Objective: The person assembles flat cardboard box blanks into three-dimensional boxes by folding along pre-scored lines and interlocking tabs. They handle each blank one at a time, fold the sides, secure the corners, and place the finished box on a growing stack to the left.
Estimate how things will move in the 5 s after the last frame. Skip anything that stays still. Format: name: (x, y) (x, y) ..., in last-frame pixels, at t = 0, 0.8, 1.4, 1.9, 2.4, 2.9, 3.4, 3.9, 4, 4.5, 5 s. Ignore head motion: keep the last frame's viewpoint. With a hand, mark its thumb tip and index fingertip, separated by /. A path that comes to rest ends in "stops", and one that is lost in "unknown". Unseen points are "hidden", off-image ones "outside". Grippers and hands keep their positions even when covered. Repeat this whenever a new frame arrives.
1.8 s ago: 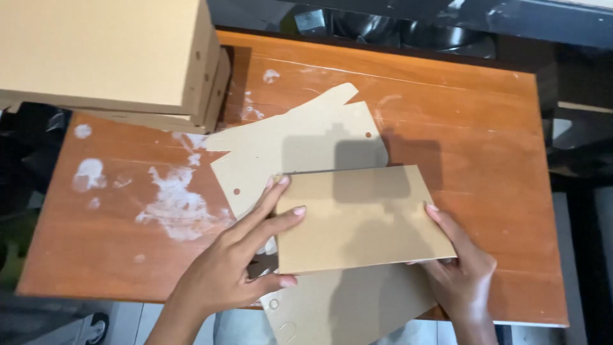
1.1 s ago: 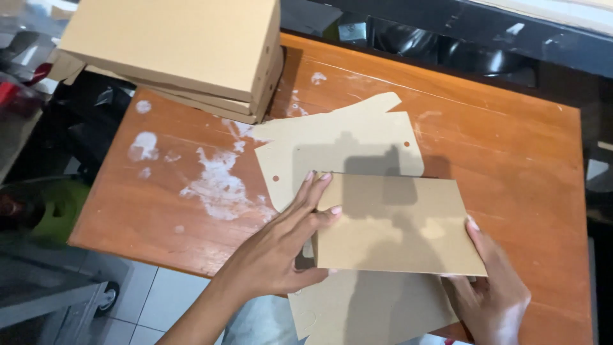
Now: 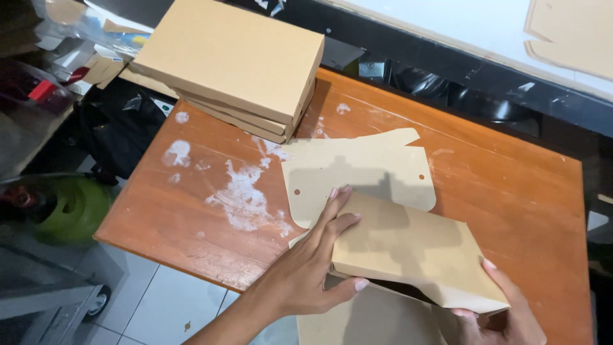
folded brown cardboard box: (414, 249) (405, 262) (404, 267) (408, 267) (395, 263) (412, 253) (415, 247) (446, 235) (453, 233) (431, 219) (427, 224)
left hand: (365, 281)/(358, 216) (348, 288)/(364, 234) (349, 279)/(368, 236) (355, 289)/(367, 239) (332, 273)/(366, 234) (361, 304)/(430, 277) (375, 294)/(424, 263) (437, 298)/(442, 231) (448, 319)/(474, 238) (357, 259)/(406, 220) (362, 230)/(353, 176)
right hand: (455, 303)/(487, 264) (479, 305)/(492, 293) (470, 333)/(483, 301) (466, 329)/(490, 303) (456, 324)/(465, 304) (468, 301)/(508, 282) (458, 321)/(457, 304) (409, 286)/(413, 286) (397, 299)/(407, 284) (460, 271)/(523, 199) (470, 258)/(493, 222)

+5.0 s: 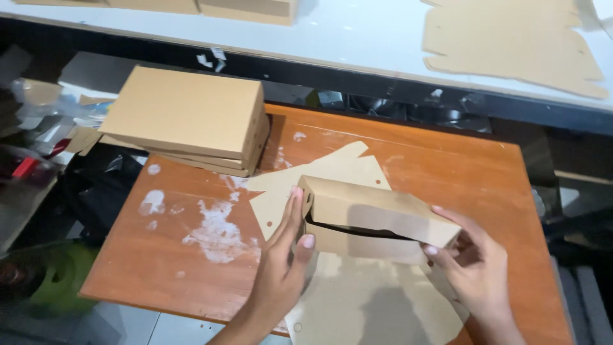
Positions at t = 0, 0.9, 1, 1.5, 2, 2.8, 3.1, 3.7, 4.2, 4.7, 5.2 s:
folded brown cardboard box: (374, 222) (330, 248) (331, 250) (328, 257) (350, 250) (322, 236) (317, 212) (344, 228) (344, 219) (345, 218) (341, 216)
left hand: (309, 237)/(299, 192) (334, 264)/(309, 230) (331, 247)/(321, 214) (202, 297)/(253, 230) (330, 341)/(328, 266) (341, 285)/(281, 225) (255, 192)/(253, 168) (327, 247)/(325, 225) (392, 283)/(378, 249) (392, 275)/(380, 245) (389, 273)/(374, 245)
right hand: (424, 246)/(436, 211) (353, 234)/(357, 205) (346, 239)/(354, 221) (366, 236)/(374, 231) (392, 286)/(409, 296) (372, 330)/(388, 279) (369, 303)/(384, 224) (404, 275)/(395, 246) (397, 277)/(392, 253) (398, 264)/(386, 252) (402, 262)/(404, 257)

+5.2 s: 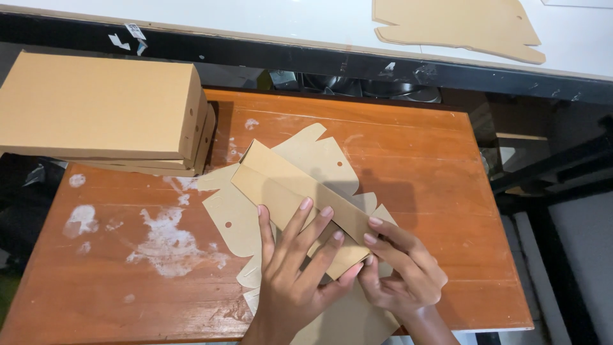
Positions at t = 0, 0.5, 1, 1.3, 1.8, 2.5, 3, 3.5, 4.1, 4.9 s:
folded brown cardboard box: (305, 209) (306, 205) (298, 195) (301, 198) (317, 201) (317, 196) (371, 244) (347, 247) (179, 133) (90, 93)
left hand: (360, 262)/(342, 237) (354, 264)/(339, 249) (338, 258)/(332, 247) (318, 267)/(315, 237) (324, 271)/(346, 232) (336, 279)/(340, 229) (323, 299)/(303, 183) (277, 286)/(221, 185) outside outside
right hand: (373, 249)/(374, 244) (376, 256)/(379, 251) (345, 267)/(354, 255) (327, 283)/(366, 254) (336, 293)/(366, 242) (325, 275)/(343, 246) (430, 277)/(431, 230) (435, 281)/(431, 201) (244, 245)/(236, 203) (195, 185)/(181, 119)

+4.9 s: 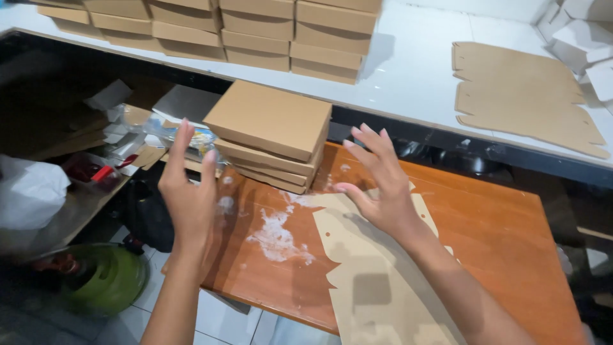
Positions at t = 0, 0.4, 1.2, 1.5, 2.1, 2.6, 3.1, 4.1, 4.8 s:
flat die-cut cardboard blank: (383, 264) (400, 283) (417, 264) (418, 264) (420, 259) (415, 255) (413, 258) (414, 258) (420, 276)
left hand: (211, 153)/(187, 122) outside/(412, 331) (342, 340)/(390, 318) (375, 344)/(382, 316) (381, 305)/(374, 307) (402, 321)/(418, 312) outside/(415, 320) (372, 335)/(376, 319) (368, 271)/(396, 276)
right hand: (333, 184)/(343, 143) outside/(432, 308) outside outside/(441, 336) (456, 337)/(445, 322) (451, 316)/(428, 298) outside/(415, 317) outside/(456, 343) outside/(469, 339)

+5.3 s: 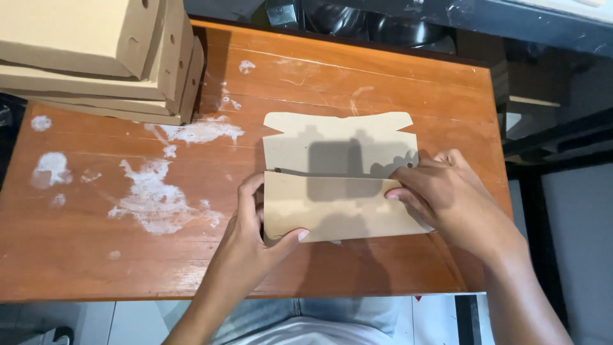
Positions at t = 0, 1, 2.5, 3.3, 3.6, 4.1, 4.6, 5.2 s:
flat die-cut cardboard blank: (343, 187) (370, 179) (347, 172) (352, 172) (351, 174) (355, 176) (356, 176) (360, 173)
left hand: (303, 233)/(273, 175) (299, 225)/(233, 163) (289, 156)/(302, 138) (338, 254)/(346, 214) (337, 258)/(342, 218) (368, 265)/(366, 225) (326, 258)/(329, 224) (322, 251)/(328, 224)
right hand: (388, 192)/(410, 203) (449, 218)/(458, 174) (404, 209)/(372, 180) (340, 260)/(349, 223) (380, 252)/(375, 221) (380, 250)/(385, 224) (346, 250)/(365, 219) (364, 243)/(372, 217)

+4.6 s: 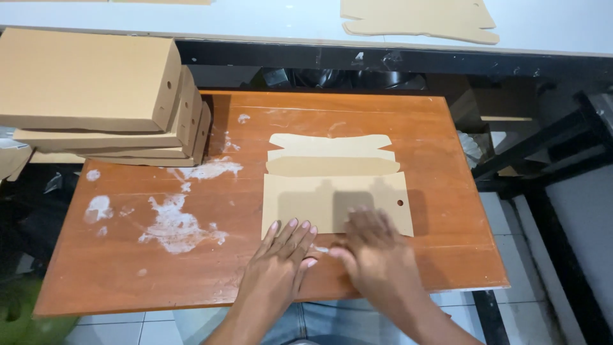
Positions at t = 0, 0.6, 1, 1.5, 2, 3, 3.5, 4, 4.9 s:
flat die-cut cardboard blank: (333, 188) (339, 187) (334, 188) (338, 170) (323, 216) (320, 212) (319, 220) (324, 226) (326, 228)
left hand: (314, 259)/(315, 229) (310, 253)/(315, 230) (306, 194)/(284, 153) (239, 118)/(245, 93) (295, 165)/(297, 128) (286, 175)/(294, 145) (288, 179)/(291, 152) (287, 165)/(294, 152) (281, 166)/(288, 164)
right hand: (332, 251)/(346, 224) (352, 248)/(359, 227) (368, 202)/(372, 169) (396, 190)/(397, 138) (426, 281)/(371, 267) (332, 144)/(326, 146) (332, 154)/(331, 157) (345, 148)/(330, 146) (348, 153)/(337, 143)

